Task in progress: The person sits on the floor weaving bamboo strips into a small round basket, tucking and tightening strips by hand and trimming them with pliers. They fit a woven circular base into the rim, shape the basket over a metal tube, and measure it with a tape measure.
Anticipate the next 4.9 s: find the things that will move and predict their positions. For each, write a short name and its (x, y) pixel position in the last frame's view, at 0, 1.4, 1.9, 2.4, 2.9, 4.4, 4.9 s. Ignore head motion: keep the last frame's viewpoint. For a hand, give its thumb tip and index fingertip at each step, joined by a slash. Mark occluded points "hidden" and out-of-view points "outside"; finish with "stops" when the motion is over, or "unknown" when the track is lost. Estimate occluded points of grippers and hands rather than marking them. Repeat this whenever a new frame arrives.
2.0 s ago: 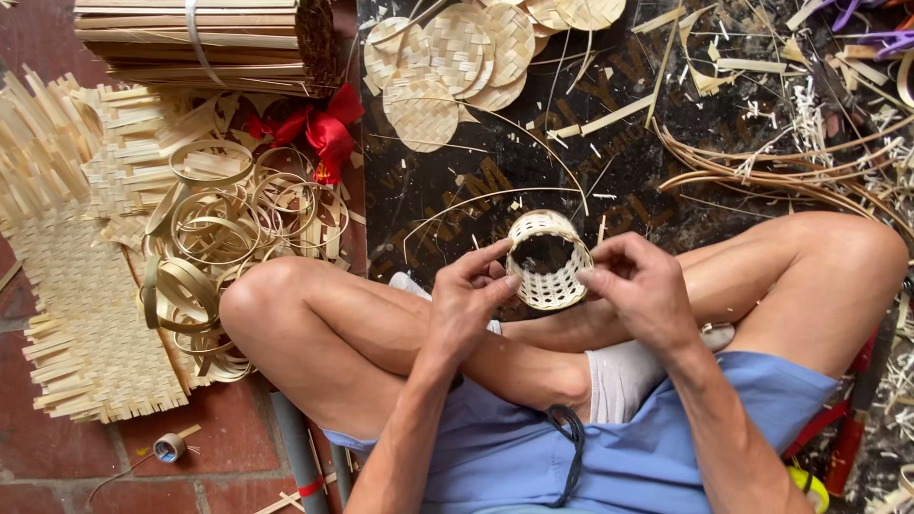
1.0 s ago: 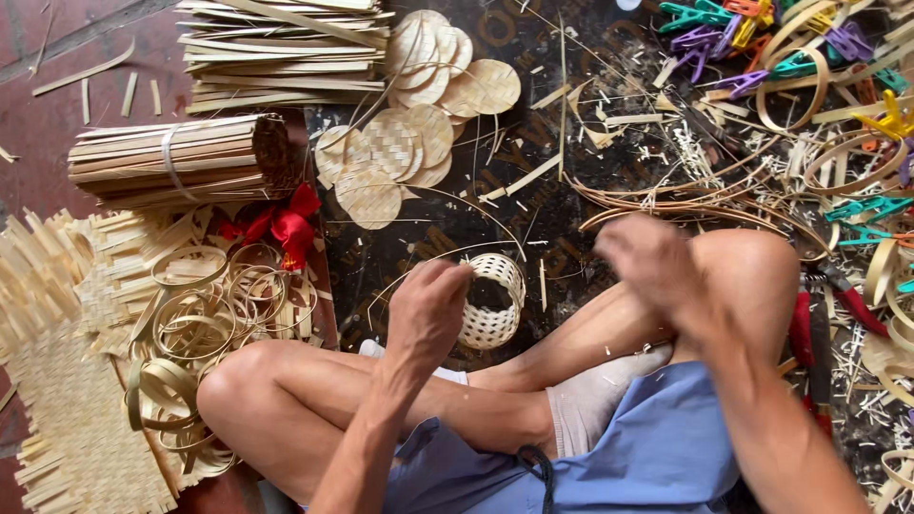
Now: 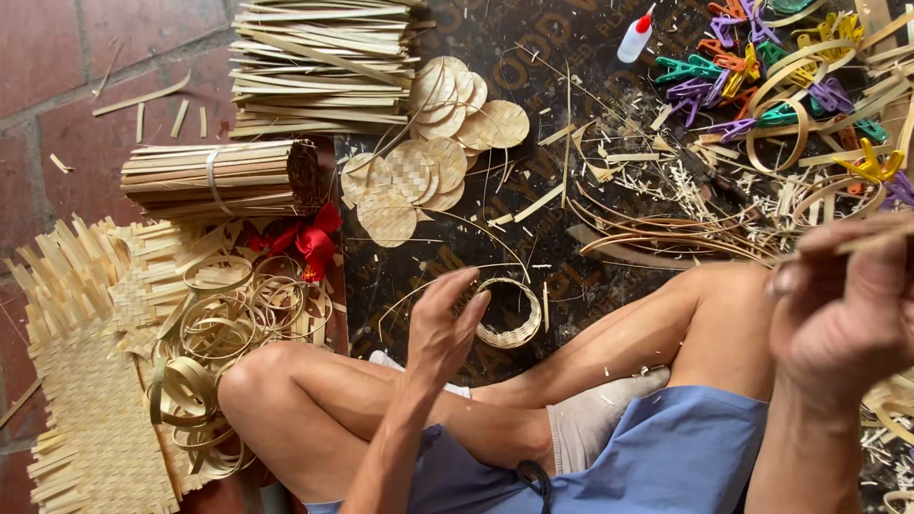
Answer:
red-handled pruning shears: hidden (869, 422) (736, 465) (634, 495) (547, 195) (546, 182) (546, 182)
thin brown bamboo rim strip: (864, 243) (552, 373) (534, 386) (506, 393) (434, 387) (506, 288) (507, 288)
left hand: (488, 292)/(483, 268) (559, 376)/(566, 369) (568, 391)/(569, 383) (569, 418)/(566, 409) (255, 445)/(283, 445) (511, 348)/(512, 334) (528, 356)/(528, 332)
right hand: (871, 248)/(839, 253) (819, 414)/(840, 384) (713, 490)/(722, 421) (625, 503)/(625, 432) (539, 217)/(557, 185) (563, 361)/(558, 349) (560, 364)/(552, 344)

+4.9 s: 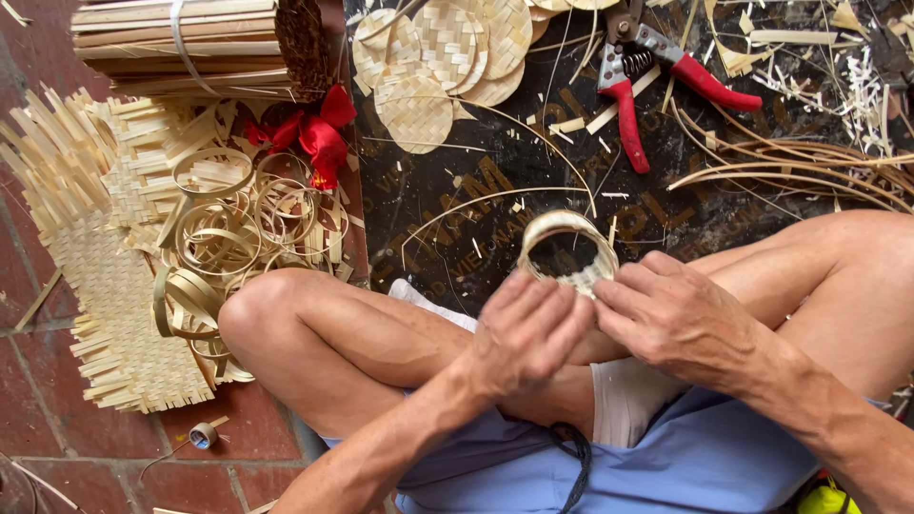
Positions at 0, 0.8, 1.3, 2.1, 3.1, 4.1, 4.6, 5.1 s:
small round woven bamboo basket: (567, 257) (561, 256) (548, 261) (542, 259) (533, 254) (545, 279) (536, 260) (534, 262)
thin brown bamboo rim strip: (566, 231) (561, 234) (548, 246) (544, 238) hidden hidden hidden hidden
left hand: (581, 325)/(587, 299) (572, 318)/(578, 288) (551, 300)/(551, 305) (530, 328)/(528, 318) (528, 320)/(535, 302) (523, 325)/(549, 310) (521, 315)/(551, 305) (524, 324)/(532, 313)
right hand: (620, 335)/(613, 308) (619, 341)/(615, 317) (608, 344)/(602, 322) (573, 334)/(560, 299) (577, 304)/(561, 283) (528, 254)/(533, 242) (580, 304)/(553, 275) (575, 331)/(575, 307)

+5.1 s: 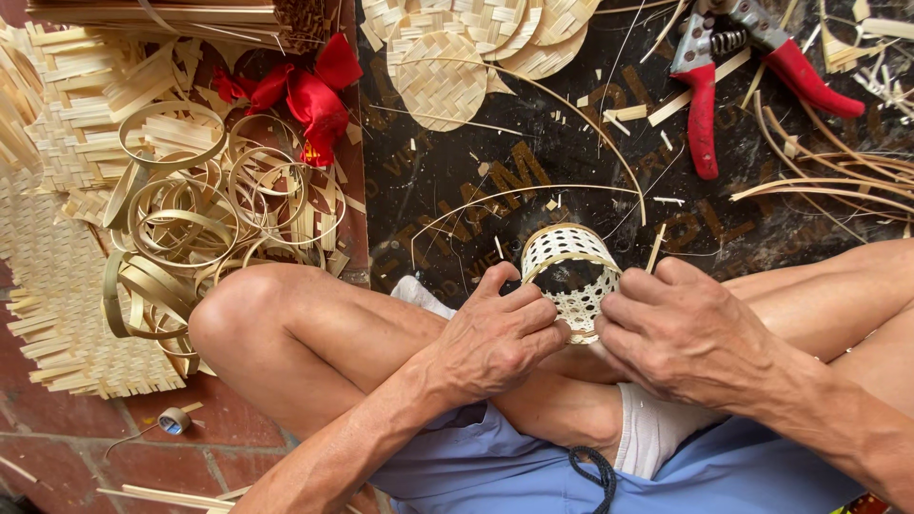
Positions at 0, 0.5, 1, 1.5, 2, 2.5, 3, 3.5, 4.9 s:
small round woven bamboo basket: (571, 280) (581, 276) (589, 277) (592, 277) (593, 277) (593, 279) (598, 294) (591, 294) (578, 291)
left hand: (552, 345)/(561, 334) (553, 360)/(558, 345) (559, 359)/(557, 349) (565, 358)/(558, 349) (569, 355)/(570, 343) (569, 358)/(581, 344) (570, 353)/(590, 344) (567, 345)/(598, 342) (553, 354)/(558, 343)
right hand: (608, 357)/(611, 330) (615, 358)/(611, 340) (628, 352)/(627, 337) (634, 351)/(641, 341) (625, 341)/(616, 327) (634, 347)/(620, 336) (664, 307)/(639, 274) (614, 277)/(630, 280) (619, 357)/(609, 340)

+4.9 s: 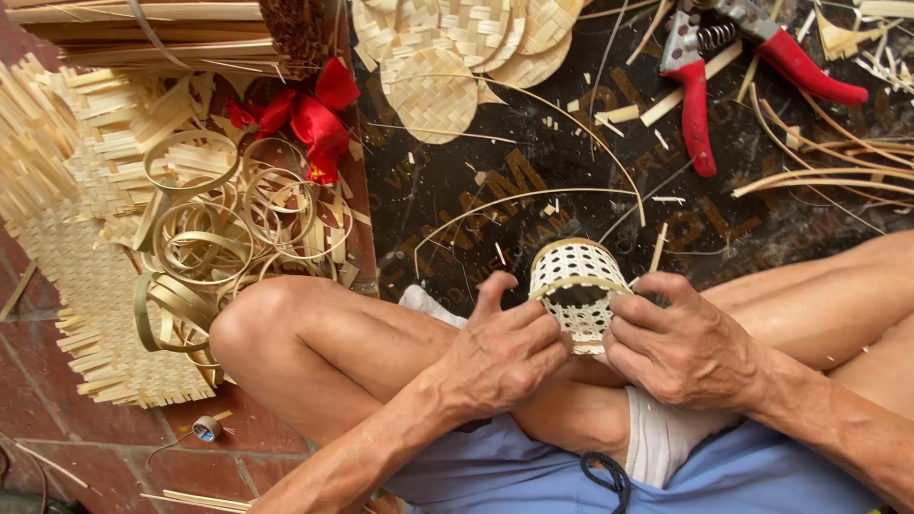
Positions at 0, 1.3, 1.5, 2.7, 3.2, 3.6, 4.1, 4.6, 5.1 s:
small round woven bamboo basket: (580, 293) (592, 316) (592, 313) (578, 268) (575, 265) (566, 270) (566, 279) (570, 272) (548, 262)
left hand: (556, 356)/(561, 346) (531, 378)/(548, 351) (533, 376)/(550, 350) (542, 324)/(542, 308) (546, 334)/(550, 317) (548, 332)/(555, 309) (543, 272)/(522, 229) (531, 247)/(536, 231) (501, 247)/(499, 205)
right hand: (625, 358)/(613, 341) (635, 400)/(611, 371) (628, 392)/(607, 364) (588, 322)/(582, 304) (590, 328)/(582, 310) (587, 328)/(585, 308) (613, 252)/(615, 239) (578, 231)/(615, 245) (495, 131)/(503, 122)

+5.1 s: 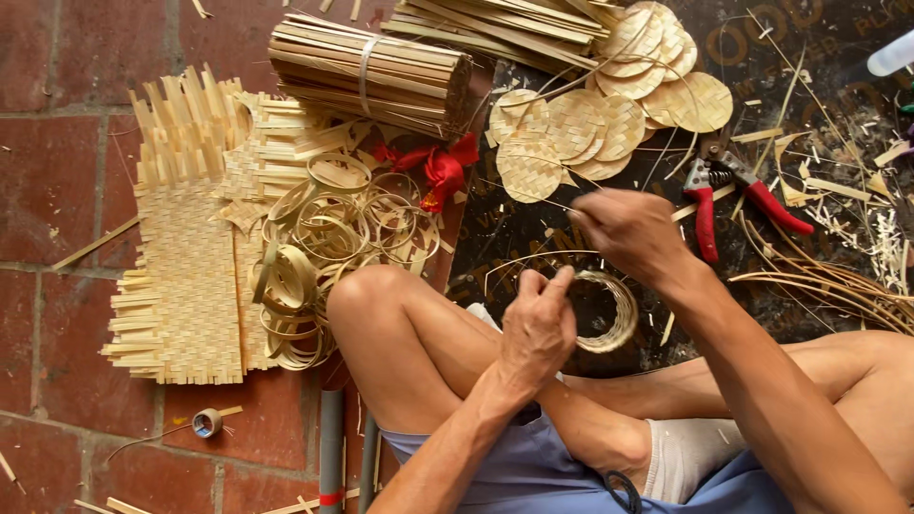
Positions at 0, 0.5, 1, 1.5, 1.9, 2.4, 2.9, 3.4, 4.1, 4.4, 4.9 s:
round woven bamboo base disc: (528, 168) (528, 125) (614, 324) (612, 310) (609, 310) (609, 313) (594, 317) (598, 317) (599, 323) (599, 327) (622, 332)
left hand: (563, 295)/(570, 263) (585, 298)/(578, 270) (574, 304)/(573, 280) (575, 304)/(580, 282) (597, 332)/(573, 279) (595, 325)/(573, 281) (585, 322)/(561, 274) (594, 326)/(564, 274) (573, 309)/(569, 283) (575, 302)/(574, 280) (537, 313)/(542, 293)
right hand: (574, 216)/(579, 212) (540, 127)/(554, 124) (650, 332)/(649, 316) (643, 317)/(650, 308) (628, 319)/(642, 294) (610, 308)/(633, 292) (616, 330)/(635, 301) (605, 322)/(622, 290) (617, 316)/(630, 288) (618, 322)/(633, 294) (643, 327)/(632, 300)

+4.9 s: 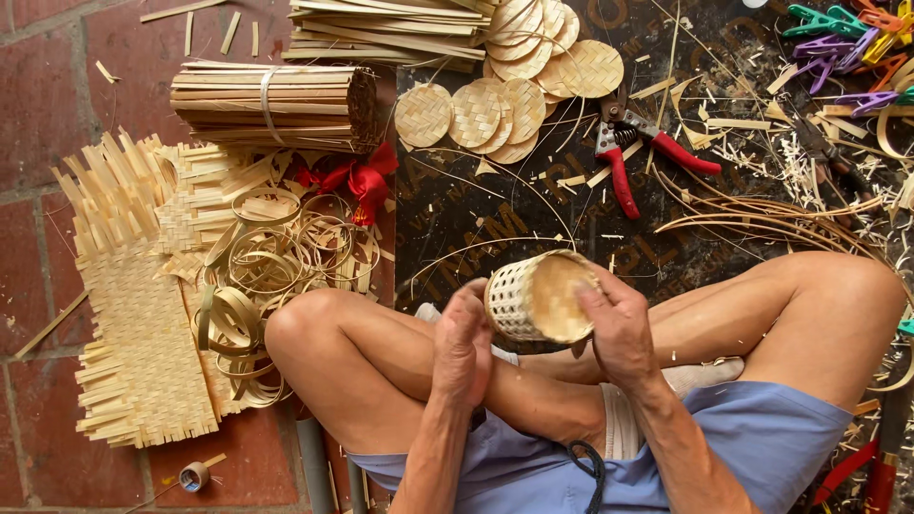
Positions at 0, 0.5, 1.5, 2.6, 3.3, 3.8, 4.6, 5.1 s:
small round woven bamboo basket: (540, 297) (518, 338) (546, 297) (565, 301) (567, 298) (560, 293) (557, 311) (578, 334)
round woven bamboo base disc: (560, 297) (536, 333) (546, 301) (566, 309) (567, 299) (560, 306) (563, 339) (593, 373)
left hand: (476, 296)/(483, 275) (481, 349)/(503, 312) (519, 296)/(508, 270) (534, 317)/(528, 285) (531, 290)/(529, 270) (529, 321)/(523, 279) (530, 344)/(529, 313) (569, 375)/(578, 354)
right hand: (579, 288)/(568, 264) (548, 316)/(540, 266) (567, 297)/(583, 242) (603, 317)/(608, 288) (607, 301)/(602, 274) (583, 327)/(601, 282) (597, 341)/(605, 318) (606, 361)/(607, 342)

